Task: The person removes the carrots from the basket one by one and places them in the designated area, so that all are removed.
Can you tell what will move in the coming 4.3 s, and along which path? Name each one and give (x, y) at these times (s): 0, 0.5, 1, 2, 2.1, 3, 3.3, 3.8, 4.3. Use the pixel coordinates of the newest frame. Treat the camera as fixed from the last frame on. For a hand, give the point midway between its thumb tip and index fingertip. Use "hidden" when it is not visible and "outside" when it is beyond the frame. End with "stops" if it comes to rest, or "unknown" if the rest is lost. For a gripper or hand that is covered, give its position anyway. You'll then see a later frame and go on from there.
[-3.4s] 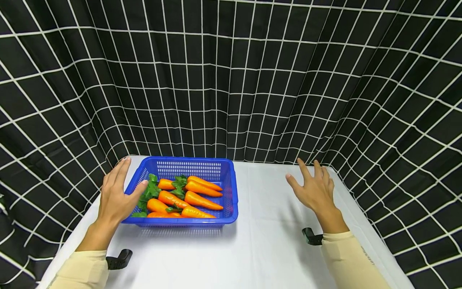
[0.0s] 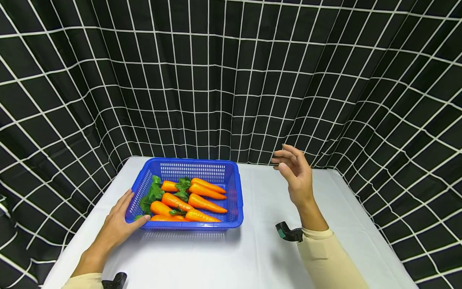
right hand: (286, 155) (262, 152) (228, 161) (202, 170) (200, 170) (197, 184) (198, 186) (201, 189) (203, 190)

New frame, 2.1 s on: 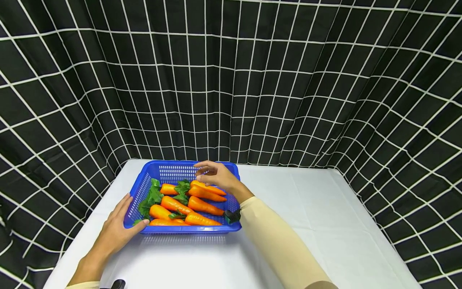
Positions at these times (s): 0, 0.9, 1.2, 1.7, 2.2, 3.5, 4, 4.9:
orange carrot with green leaves: (205, 194) (205, 194) (205, 194) (204, 194) (206, 197) (201, 183) (206, 179) (234, 178)
right hand: (199, 173) (196, 186) (198, 188) (201, 191) (203, 193) (200, 173) (208, 168) (239, 164)

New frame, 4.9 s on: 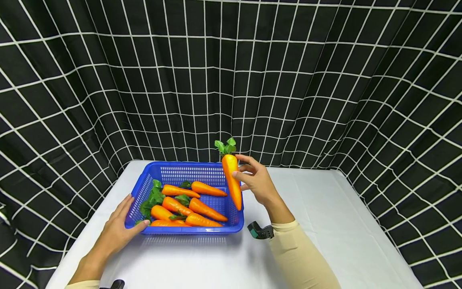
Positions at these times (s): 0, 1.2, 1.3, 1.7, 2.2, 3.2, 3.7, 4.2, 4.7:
orange carrot with green leaves: (233, 179) (253, 176) (254, 176) (253, 179) (252, 184) stops
right hand: (238, 165) (260, 165) (260, 166) (260, 171) (259, 176) (258, 180) (259, 181) (263, 179) (266, 171)

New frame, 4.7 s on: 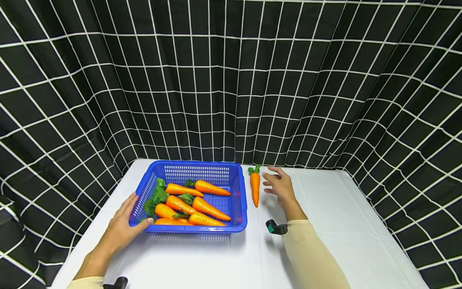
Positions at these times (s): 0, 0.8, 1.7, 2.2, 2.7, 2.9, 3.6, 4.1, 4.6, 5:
right hand: (270, 171) (272, 154) (244, 142) (225, 149) (210, 161) (206, 165) (200, 179) (202, 191) (203, 200) (205, 204)

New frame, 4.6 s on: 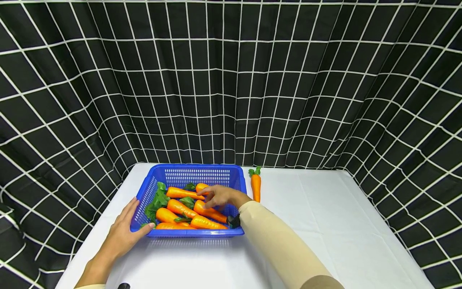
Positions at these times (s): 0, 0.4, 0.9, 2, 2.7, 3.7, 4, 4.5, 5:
orange carrot with green leaves: (209, 212) (209, 213) (210, 213) (205, 204) (206, 193) (212, 197) (219, 194) (237, 188) (254, 181)
right hand: (204, 203) (206, 207) (209, 209) (203, 197) (207, 184) (213, 184) (221, 182) (242, 175) (260, 168)

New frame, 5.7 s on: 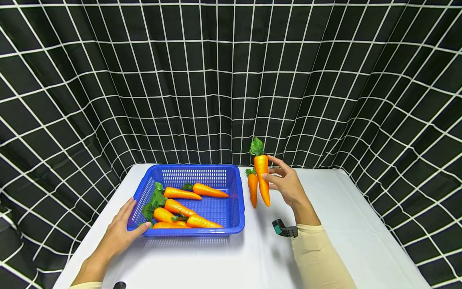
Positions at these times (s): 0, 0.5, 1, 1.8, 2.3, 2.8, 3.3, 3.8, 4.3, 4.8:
orange carrot with green leaves: (263, 177) (271, 178) (274, 179) (274, 183) (273, 187) stops
right hand: (270, 166) (277, 167) (281, 170) (280, 175) (279, 179) (279, 182) (278, 183) (280, 183) (282, 178) (283, 171)

